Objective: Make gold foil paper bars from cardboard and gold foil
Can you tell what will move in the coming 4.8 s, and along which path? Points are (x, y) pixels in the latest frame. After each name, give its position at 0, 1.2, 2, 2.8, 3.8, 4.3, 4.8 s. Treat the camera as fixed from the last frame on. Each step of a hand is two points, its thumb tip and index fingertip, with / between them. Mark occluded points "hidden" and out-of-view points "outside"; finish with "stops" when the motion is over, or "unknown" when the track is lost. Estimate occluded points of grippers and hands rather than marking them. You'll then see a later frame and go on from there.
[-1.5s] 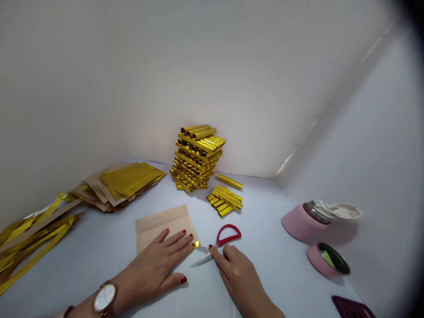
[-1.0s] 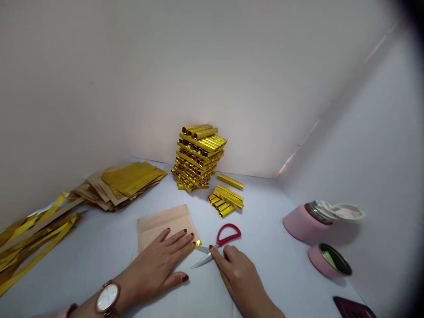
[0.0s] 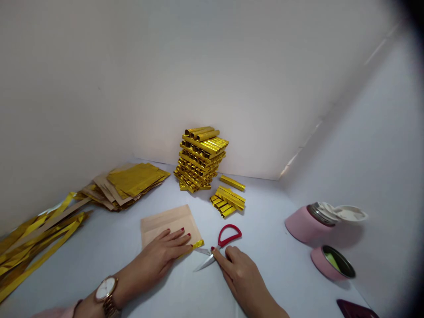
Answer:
red-handled scissors: (219, 249) (214, 249) (212, 251) (210, 252) (206, 254) (203, 253) (198, 256)
right hand: (224, 263)/(212, 249) (219, 262)/(207, 249) (218, 265)/(206, 252) (215, 266)/(204, 254) (212, 269)/(200, 256) (210, 269)/(197, 256) (206, 270)/(193, 258)

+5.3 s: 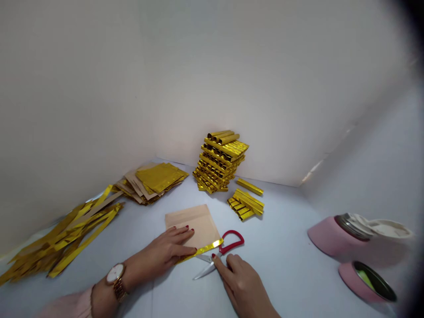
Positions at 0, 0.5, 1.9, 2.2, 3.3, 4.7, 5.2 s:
red-handled scissors: (219, 255) (215, 256) (211, 255) (211, 256) (208, 257) (206, 255) (204, 256)
left hand: (185, 253)/(199, 250) (185, 254)/(200, 250) (182, 254)/(198, 251) (178, 256)/(195, 255) (179, 258)/(195, 258) (177, 257)/(198, 255) (180, 256)/(198, 255)
right hand: (227, 270)/(213, 256) (223, 271)/(210, 257) (219, 272)/(206, 258) (219, 272)/(205, 259) (217, 270)/(204, 258) (215, 270)/(202, 257) (212, 274)/(199, 260)

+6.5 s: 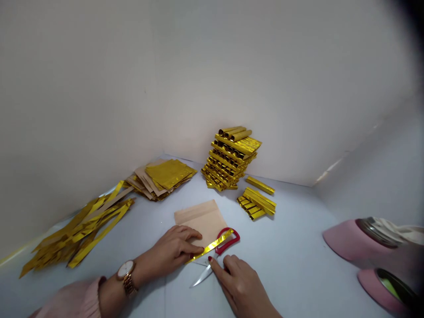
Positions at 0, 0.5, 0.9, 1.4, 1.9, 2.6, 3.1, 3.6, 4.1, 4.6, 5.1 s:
red-handled scissors: (215, 258) (215, 260) (211, 261) (213, 275) (309, 280) (309, 274) stops
brown-backed gold foil sheet: (200, 226) (201, 227) (200, 227) (201, 227) (201, 228) (200, 232) (201, 232) (201, 232) (207, 243) (207, 248) (208, 248)
narrow gold foil strip: (211, 247) (211, 248) (209, 247) (209, 247) (209, 248) (208, 256) (201, 234) (161, 227) (122, 221) stops
left hand: (196, 253)/(209, 254) (195, 254)/(209, 254) (196, 254)/(209, 254) (196, 253)/(209, 253) (191, 251)/(208, 242) (192, 236)/(203, 228) (185, 240)/(189, 248) (152, 222)/(155, 208) (200, 264)/(207, 264) (200, 269)/(203, 278) (189, 261)/(192, 268)
right hand: (224, 274)/(210, 260) (225, 278)/(209, 262) (221, 275)/(206, 262) (225, 284)/(210, 271) (303, 278)/(295, 264) (234, 234)/(232, 245) (230, 244)/(230, 255) (229, 242)/(228, 254) (237, 245)/(236, 254) (230, 273)/(224, 278) (233, 264)/(235, 273)

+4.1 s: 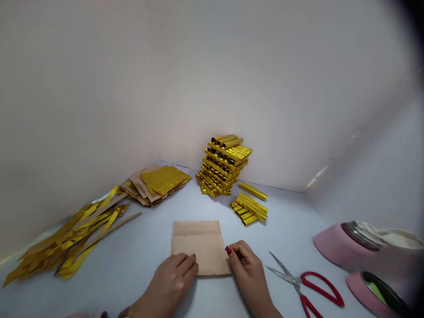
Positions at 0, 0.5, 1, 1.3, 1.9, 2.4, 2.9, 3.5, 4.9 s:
brown-backed gold foil sheet: (199, 249) (200, 254) (200, 254) (200, 254) (200, 253) (196, 252) (198, 259) stops
left hand: (191, 271)/(199, 271) (191, 276)/(194, 285) (180, 268)/(184, 275) (179, 271)/(184, 273) (189, 306)/(203, 278) (176, 278)/(182, 272) (176, 285)/(185, 285) (176, 269)/(179, 268) (175, 300)/(185, 275)
right hand: (228, 250)/(227, 260) (222, 280)/(215, 285) (224, 270)/(226, 280) (225, 269)/(228, 280) (212, 291)/(200, 279) (229, 283)/(224, 270) (228, 280)/(219, 279) (225, 270)/(227, 280) (232, 295)/(219, 272)

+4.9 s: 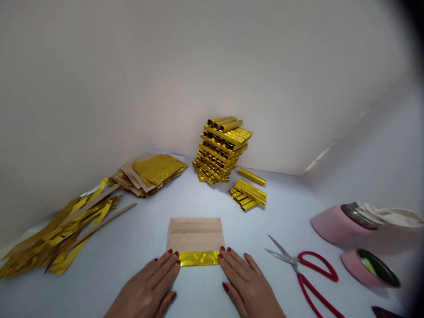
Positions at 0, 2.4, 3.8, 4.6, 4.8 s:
brown-backed gold foil sheet: (196, 243) (207, 268) (208, 265) (204, 263) (204, 263)
left hand: (174, 287)/(184, 262) (191, 257)/(214, 239) (192, 276)/(199, 245) (187, 263)/(192, 244) (187, 262)/(194, 245)
right hand: (231, 277)/(218, 258) (228, 276)/(216, 264) (224, 260)/(216, 240) (229, 260)/(217, 242) (232, 262)/(214, 245)

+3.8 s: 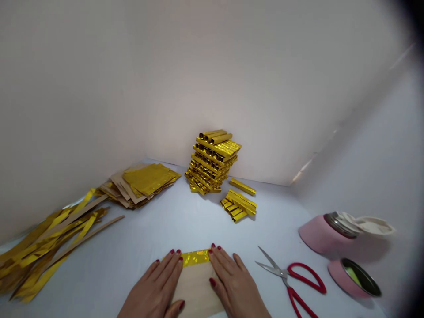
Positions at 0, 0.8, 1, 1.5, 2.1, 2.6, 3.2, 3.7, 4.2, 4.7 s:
brown-backed gold foil sheet: (197, 282) (193, 280) (193, 280) (195, 283) (195, 279) (195, 276) (195, 270) stops
left hand: (180, 295)/(188, 260) (175, 281)/(181, 259) (175, 279)/(183, 260) outside/(180, 288) (182, 305)/(186, 302) (182, 299)/(189, 301) (170, 279)/(175, 276) (169, 279)/(176, 271) (172, 306)/(191, 291) outside/(178, 292)
right hand: (214, 275)/(206, 254) (219, 275)/(207, 256) (222, 278)/(204, 259) (219, 311)/(216, 295) (219, 307)/(208, 297) (221, 294)/(210, 295) (222, 286)/(220, 296) (221, 283)/(223, 295) (223, 284)/(218, 277) (226, 315)/(214, 292)

